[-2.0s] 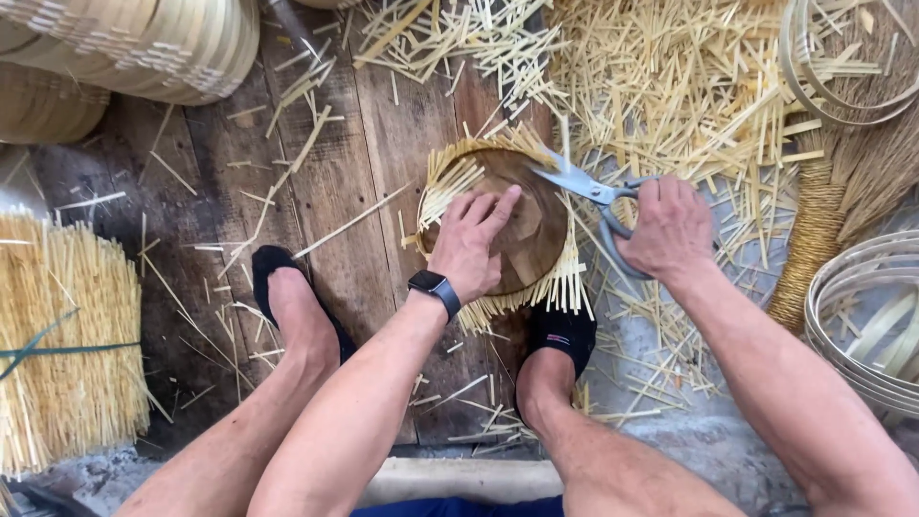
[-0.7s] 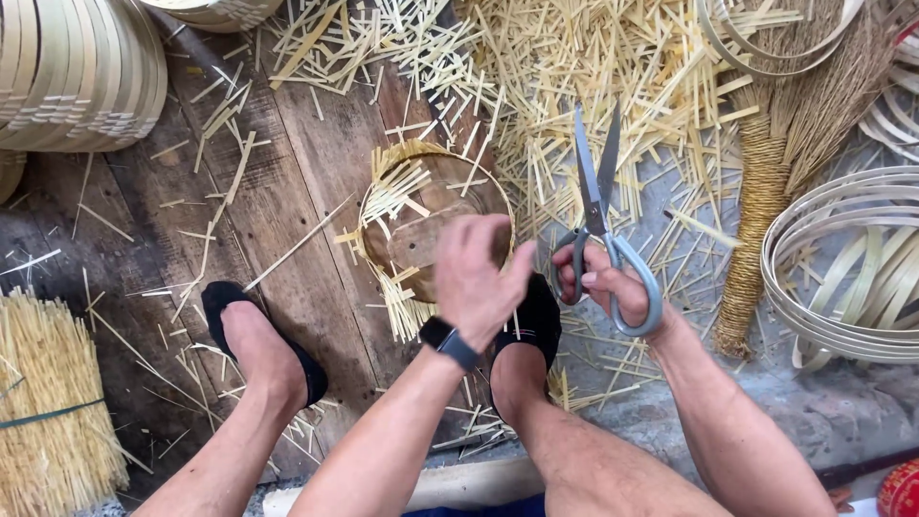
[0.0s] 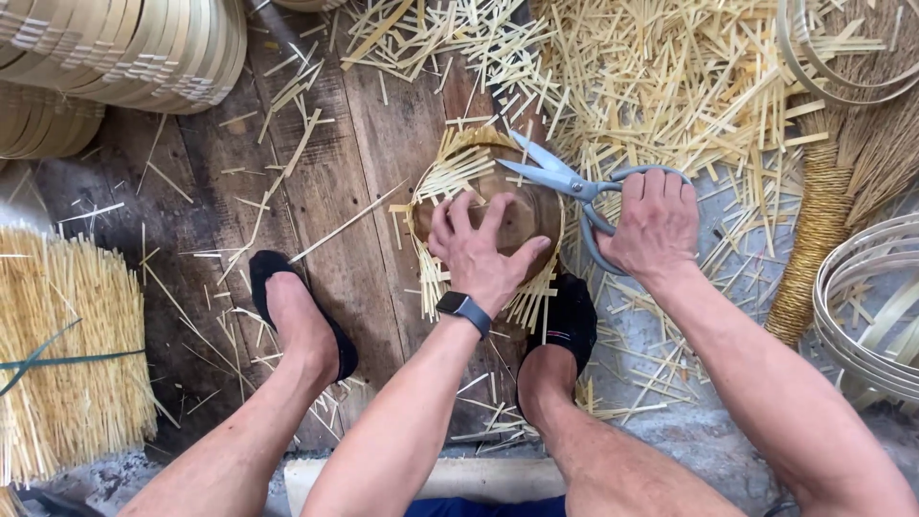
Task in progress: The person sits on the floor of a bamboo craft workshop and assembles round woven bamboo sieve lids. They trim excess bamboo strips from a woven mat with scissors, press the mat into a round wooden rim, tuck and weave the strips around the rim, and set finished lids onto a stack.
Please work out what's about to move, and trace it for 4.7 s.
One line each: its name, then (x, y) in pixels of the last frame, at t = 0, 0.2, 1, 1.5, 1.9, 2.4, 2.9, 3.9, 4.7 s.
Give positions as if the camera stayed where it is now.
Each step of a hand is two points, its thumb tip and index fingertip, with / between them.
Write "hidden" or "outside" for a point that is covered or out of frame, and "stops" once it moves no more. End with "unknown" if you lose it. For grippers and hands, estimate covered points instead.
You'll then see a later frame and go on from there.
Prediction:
large grey scissors: (584, 190) (595, 182) (584, 161) (588, 171) (591, 167) (603, 170) (596, 172) stops
round wooden mold with handle: (485, 215) (481, 220) (502, 208) (493, 210) (499, 214) (498, 219) (494, 222) (497, 228) (491, 234)
round woven bamboo lid with rim: (485, 218) (481, 220) (502, 208) (493, 210) (499, 214) (498, 219) (494, 222) (497, 228) (491, 234)
left hand: (540, 247)/(511, 199) (523, 246)/(506, 205) (506, 210)/(408, 140) (522, 242)/(450, 180) (514, 246)/(472, 166) (489, 255)/(509, 176) (478, 259)/(529, 196) (522, 281)/(521, 257) (514, 256)/(470, 185)
right hand: (592, 220)/(633, 194) (628, 191)/(650, 197) (595, 194)/(642, 172) (603, 190)/(643, 177) (624, 182)/(647, 171) (627, 184)/(640, 184) (612, 181)/(650, 171) (630, 177)/(655, 180) (610, 197)/(658, 172)

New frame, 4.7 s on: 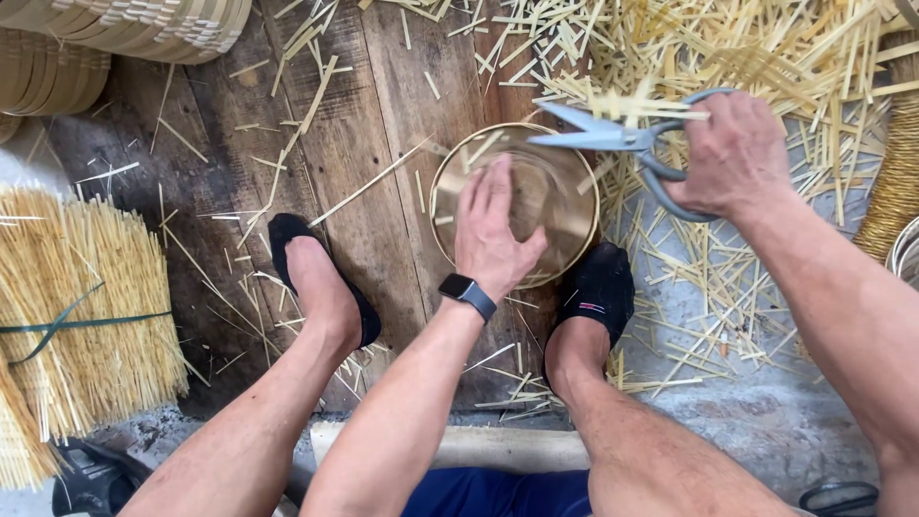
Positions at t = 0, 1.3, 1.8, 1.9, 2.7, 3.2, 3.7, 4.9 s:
large grey scissors: (636, 139) (610, 155) (701, 130) stops
round wooden mold with handle: (515, 205) (509, 212) (527, 220) (529, 217) (526, 208) (517, 171) (519, 206) (518, 204)
round woven bamboo lid with rim: (515, 205) (509, 212) (527, 217) (529, 214) (527, 206) (519, 169) (507, 195) hidden
left hand: (540, 229)/(493, 152) (508, 247)/(542, 180) (497, 124)/(491, 138) (524, 125)/(516, 132) (451, 211)/(445, 209) (491, 237)/(493, 236) (454, 218)/(450, 188) outside
right hand: (650, 163)/(707, 135) (647, 163)/(676, 162) (621, 190)/(640, 169) (596, 189)/(604, 182) (599, 216)/(606, 215) (576, 211)/(575, 208) (508, 251)/(535, 182) (594, 197)/(571, 189)

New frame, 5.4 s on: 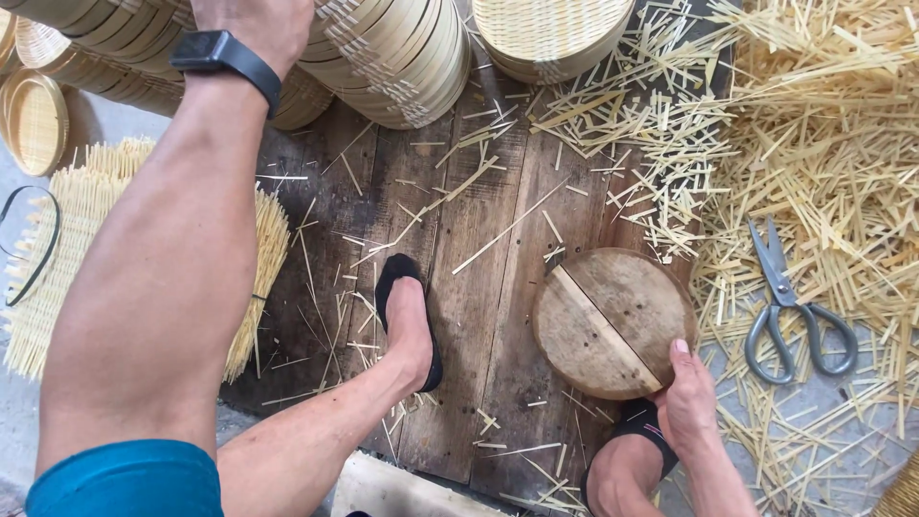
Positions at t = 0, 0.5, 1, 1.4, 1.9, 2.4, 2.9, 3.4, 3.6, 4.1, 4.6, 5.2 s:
round wooden mold with handle: (613, 323) (623, 313) (617, 277) (620, 282) (617, 278) (618, 277) (597, 277) hidden hidden hidden hidden hidden
square woven bamboo mat: (57, 266) (50, 265) (44, 264) (59, 276) (152, 217) (133, 211) (434, 265) (604, 296) (601, 289) (595, 281) (634, 318) (634, 318)
thin bamboo hoop: hidden hidden hidden hidden hidden hidden hidden hidden hidden outside outside (781, 421)
stack of woven bamboo mats: (60, 273) (60, 273) (60, 273) (77, 270) (140, 239) (268, 245) stops
right hand: (680, 343)/(658, 334) (669, 339)/(656, 327) (647, 330)/(621, 328) (651, 330)/(623, 327) (647, 325)/(624, 322) (648, 327)/(625, 322) (725, 337)/(697, 319) (673, 326)/(678, 312) (672, 322)/(677, 309) outside outside outside

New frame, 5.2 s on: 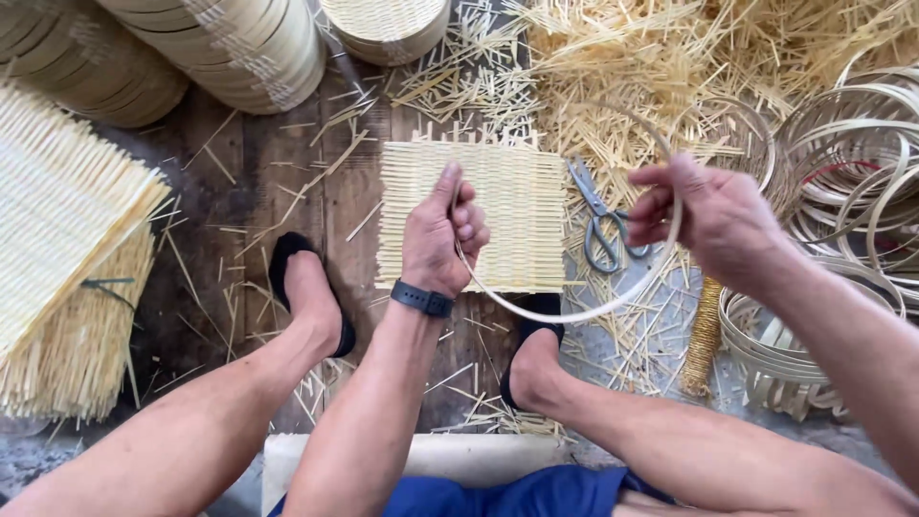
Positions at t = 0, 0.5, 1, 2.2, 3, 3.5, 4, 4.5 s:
square woven bamboo mat: (474, 215) (474, 215) (474, 215) (474, 215) (454, 194) (455, 198) (454, 221) (457, 203)
thin bamboo hoop: (564, 211) (524, 231) (478, 202) (467, 218) (459, 210) (457, 216) (453, 236) (455, 217)
left hand: (442, 164)/(458, 193) (423, 170)/(436, 191) (398, 172)/(403, 176) (398, 217)/(394, 205) (450, 157)/(450, 149) (455, 154)/(452, 153) (453, 155)/(444, 167) (420, 161)/(412, 178)
right hand: (690, 154)/(652, 170) (628, 181)/(602, 211) (547, 204)/(546, 193) (525, 210)/(533, 200) (413, 285)/(415, 224) (470, 157)/(470, 137) (480, 170)/(478, 166) (494, 169)/(493, 177)

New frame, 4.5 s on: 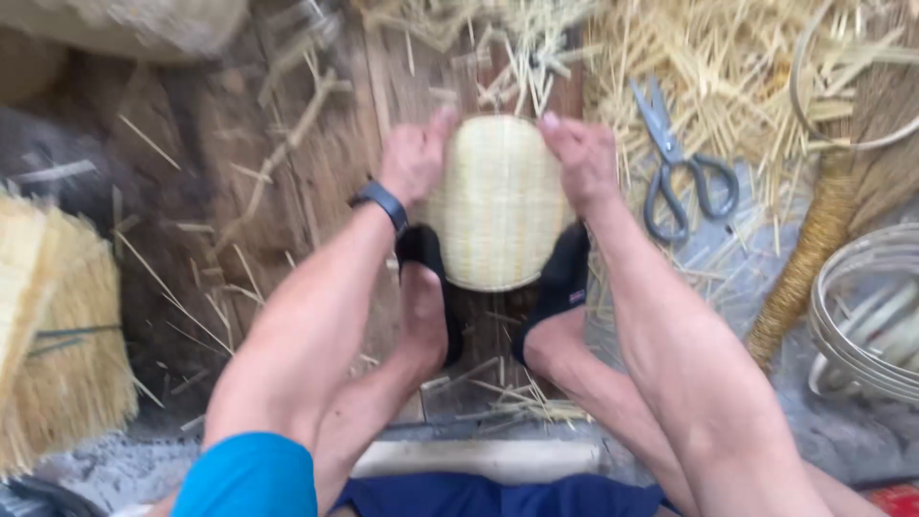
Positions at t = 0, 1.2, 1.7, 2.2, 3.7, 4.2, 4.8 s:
large grey scissors: (672, 154) (636, 198) (620, 248) (596, 199) (596, 201) (584, 185) (592, 196)
round wooden mold with handle: hidden (483, 213) (492, 229) (496, 221) (501, 234) (507, 220) (500, 226)
square woven bamboo mat: (497, 204) (502, 223) (511, 235) (524, 228) (524, 235) (535, 218) (529, 222)
thin bamboo hoop: (497, 205) (483, 216) (492, 232) (496, 224) (501, 237) (507, 220) (500, 226)
left hand: (448, 139)/(441, 155) (530, 238)/(482, 185) (511, 277)/(522, 202) (512, 260)/(499, 188) (493, 271)/(547, 235) (539, 250)/(455, 195) (503, 267)/(489, 180)
right hand: (549, 140)/(547, 144) (638, 252)/(658, 230) (608, 273)/(644, 252) (610, 223)/(642, 213) (617, 214)/(648, 207) (613, 215)/(640, 194) (626, 205)/(647, 208)

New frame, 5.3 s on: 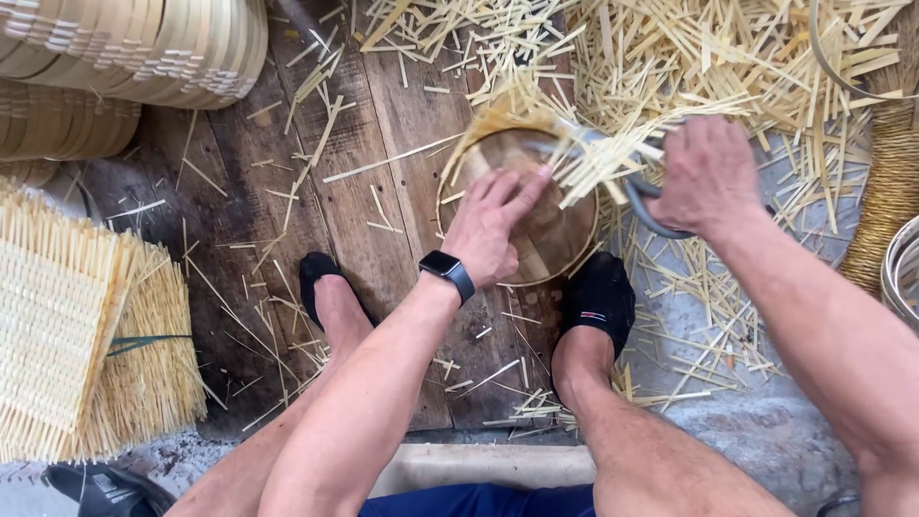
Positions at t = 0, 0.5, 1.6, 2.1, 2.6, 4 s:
large grey scissors: (617, 155) (597, 145) (646, 146) (670, 128) (723, 301) (667, 135)
round wooden mold with handle: (517, 205) (514, 201) (508, 216) (508, 218) (501, 221) (542, 215)
square woven bamboo mat: (517, 203) (514, 201) (508, 216) (508, 218) (501, 221) (542, 215)
thin bamboo hoop: (517, 205) (514, 201) (508, 216) (508, 218) (501, 221) (542, 215)
left hand: (497, 237)/(540, 157) (558, 228)/(532, 176) (523, 277)/(530, 248) (520, 280)/(527, 250) (534, 265)/(538, 225) (471, 166)/(462, 167)
right hand: (646, 172)/(691, 161) (628, 165)/(674, 145) (662, 189)/(698, 179) (688, 163)/(716, 170) (726, 321)/(753, 307) (610, 220)/(612, 212)

